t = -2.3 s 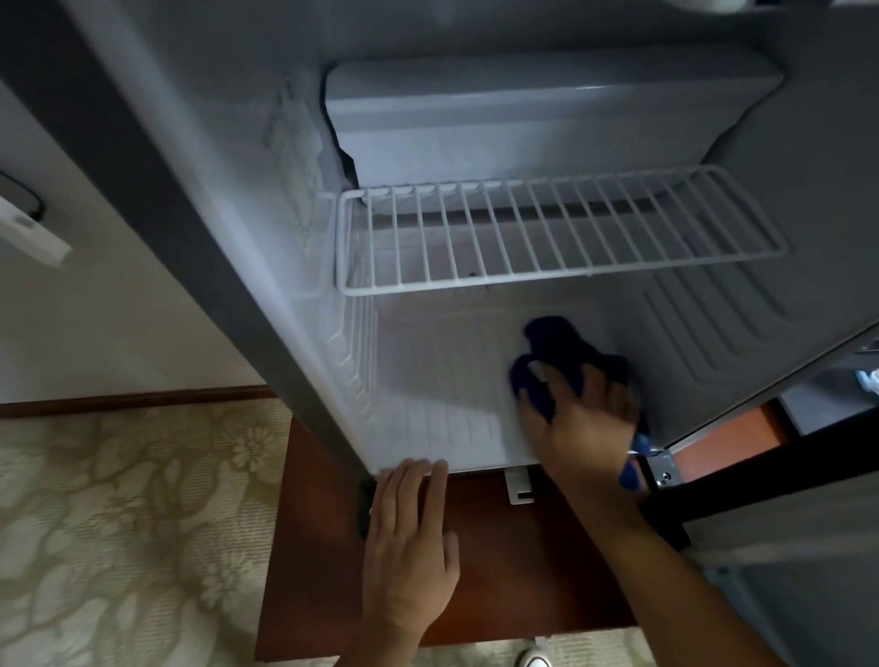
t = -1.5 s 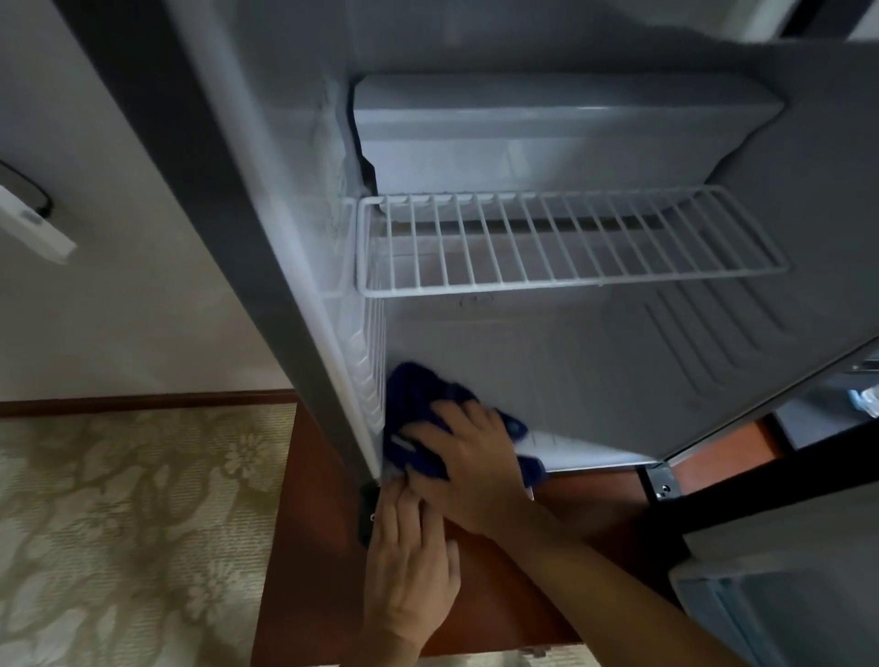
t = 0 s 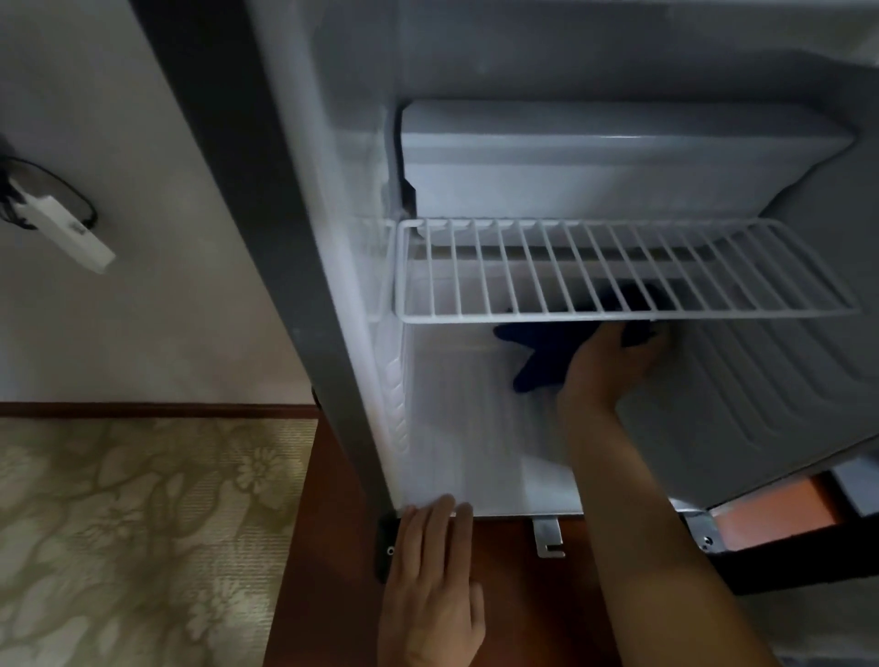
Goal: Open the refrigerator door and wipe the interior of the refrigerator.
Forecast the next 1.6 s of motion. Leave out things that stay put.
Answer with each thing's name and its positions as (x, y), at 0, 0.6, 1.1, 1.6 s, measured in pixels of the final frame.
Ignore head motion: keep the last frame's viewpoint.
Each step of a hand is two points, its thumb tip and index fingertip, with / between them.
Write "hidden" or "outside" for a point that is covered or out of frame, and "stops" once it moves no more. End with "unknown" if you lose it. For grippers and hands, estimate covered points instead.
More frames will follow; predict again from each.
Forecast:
blue cleaning cloth: (570, 337) (531, 319) (550, 334) (482, 341)
left hand: (464, 605)/(460, 518) (473, 624)/(464, 523) (470, 602)/(463, 519) (464, 584)/(466, 499)
right hand: (620, 311)/(649, 318) (539, 296)/(565, 289) (562, 323)/(613, 329) (485, 349)/(502, 307)

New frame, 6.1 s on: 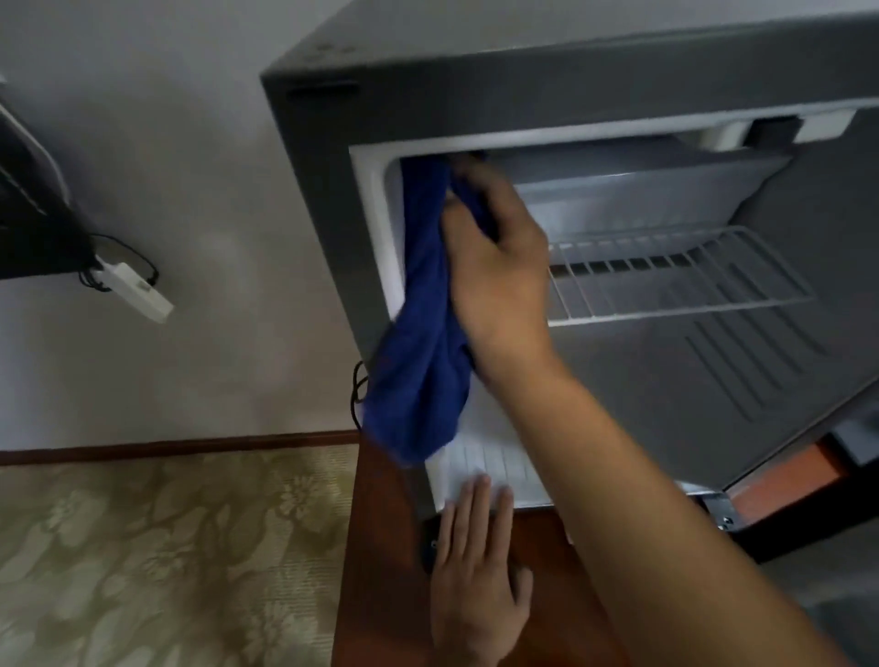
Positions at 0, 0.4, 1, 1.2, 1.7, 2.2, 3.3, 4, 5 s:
blue cleaning cloth: hidden (432, 313) (445, 294) (486, 307) (649, 320) (537, 327) (836, 245) (853, 272) (693, 359)

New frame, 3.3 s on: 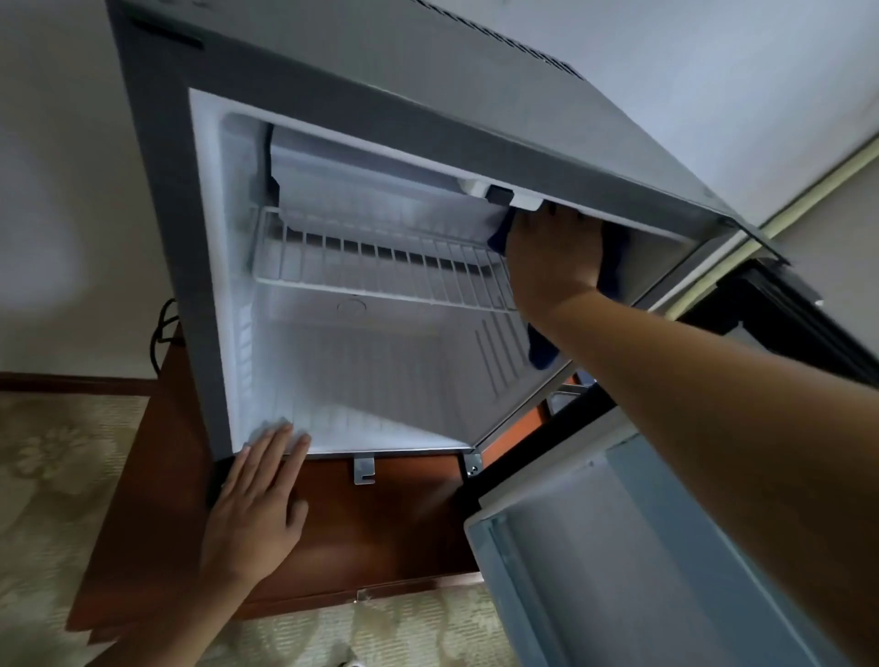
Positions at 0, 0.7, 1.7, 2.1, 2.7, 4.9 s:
blue cleaning cloth: (556, 282) (560, 301) (475, 347) (453, 397) (504, 344) (399, 323)
left hand: (296, 496)/(299, 437) (295, 496)/(296, 436) (330, 466)/(322, 410) (325, 470)/(318, 413) (322, 466)/(320, 409) (328, 458)/(329, 441)
right hand: (541, 245)/(541, 198) (553, 261)/(550, 233) (469, 345)/(463, 317) (455, 413)/(454, 399) (496, 365)/(503, 337) (443, 257)/(471, 248)

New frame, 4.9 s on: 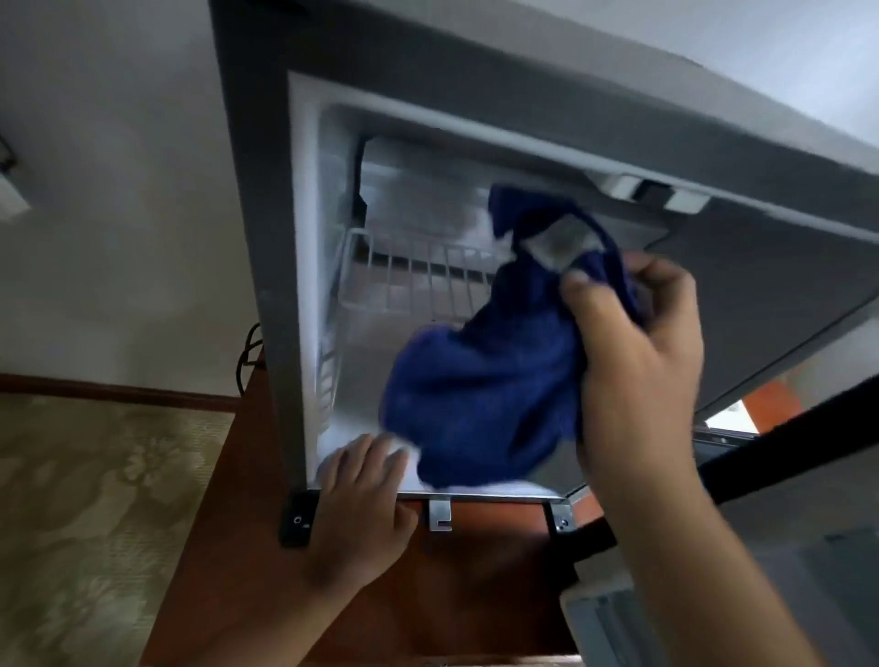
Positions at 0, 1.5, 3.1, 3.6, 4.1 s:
blue cleaning cloth: (505, 358) (557, 244) (375, 199) (518, 231) (599, 252)
left hand: (402, 499)/(404, 479) (397, 343)/(369, 264) (420, 339)/(387, 303) (412, 346)/(386, 253) (420, 351)/(395, 250)
right hand: (566, 277)/(602, 265) (584, 250)/(615, 222) (397, 156)/(395, 156) (558, 196)/(573, 166) (625, 250)/(667, 221)

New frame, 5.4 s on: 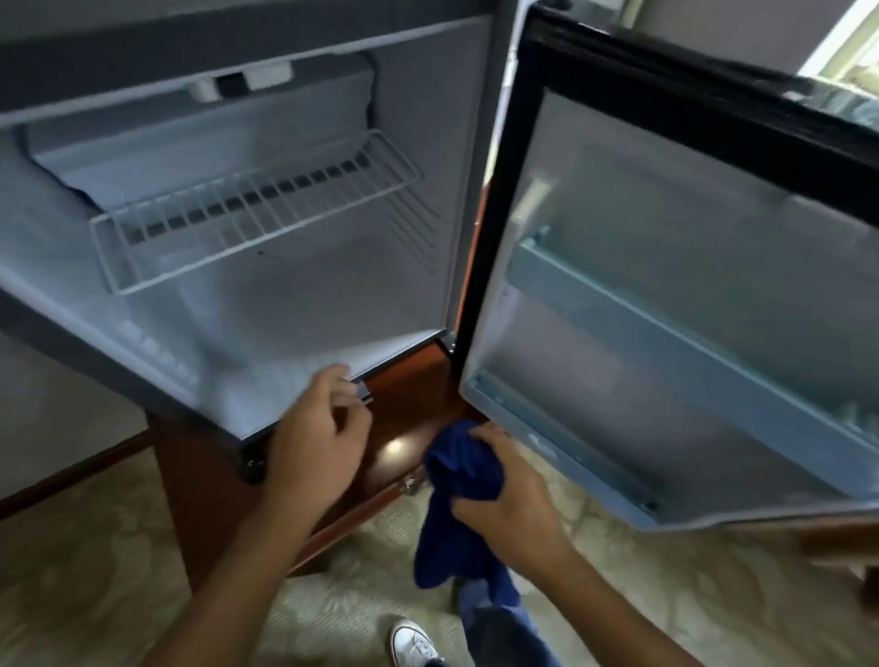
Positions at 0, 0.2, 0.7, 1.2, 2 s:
blue cleaning cloth: (456, 506) (546, 425) (565, 445) (550, 427) (622, 482)
mini refrigerator door: (680, 303) (680, 303) (739, 305) (729, 295) (747, 318)
left hand: (356, 401)/(351, 370) (489, 377)/(463, 355) (507, 343)/(479, 380) (508, 346)/(483, 376) (506, 347)/(483, 386)
right hand: (454, 510)/(463, 439) (540, 425)/(547, 389) (563, 467)/(566, 455) (556, 496)/(574, 424) (637, 581)/(654, 487)

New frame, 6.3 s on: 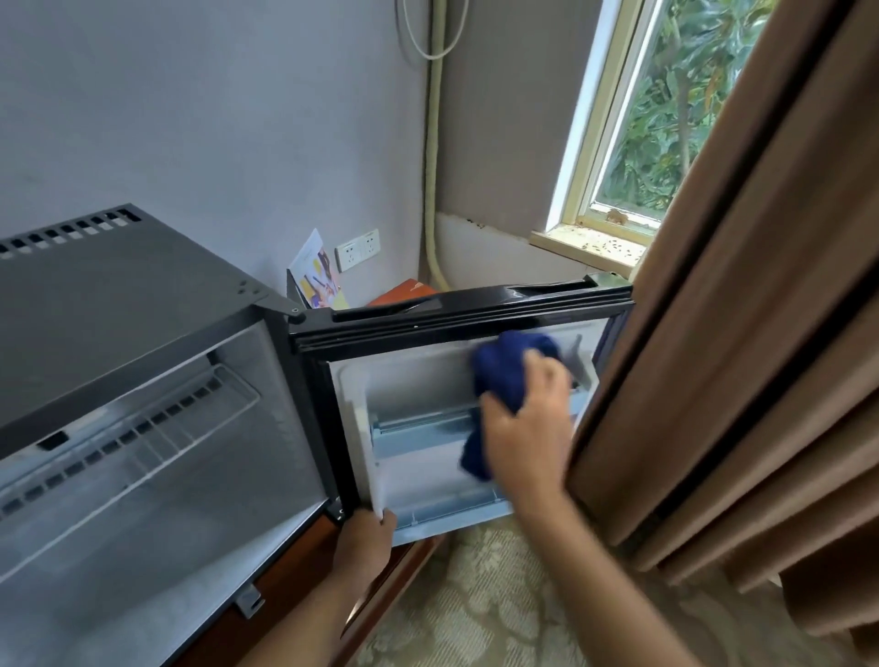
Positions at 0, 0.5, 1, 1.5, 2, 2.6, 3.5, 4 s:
blue cleaning cloth: (505, 385) (363, 504) (272, 448) (372, 475) (299, 498) (523, 344) (667, 325) (605, 295)
mini refrigerator door: (460, 413) (454, 425) (444, 443) (439, 441) (425, 413) (419, 424) (486, 370) (536, 371)
right hand: (481, 396)/(516, 353) (330, 570)/(334, 568) (279, 493)/(274, 424) (312, 483)/(308, 437) (336, 499)/(320, 438) (559, 321)/(562, 298) (660, 316)/(694, 261) (606, 287)/(620, 251)

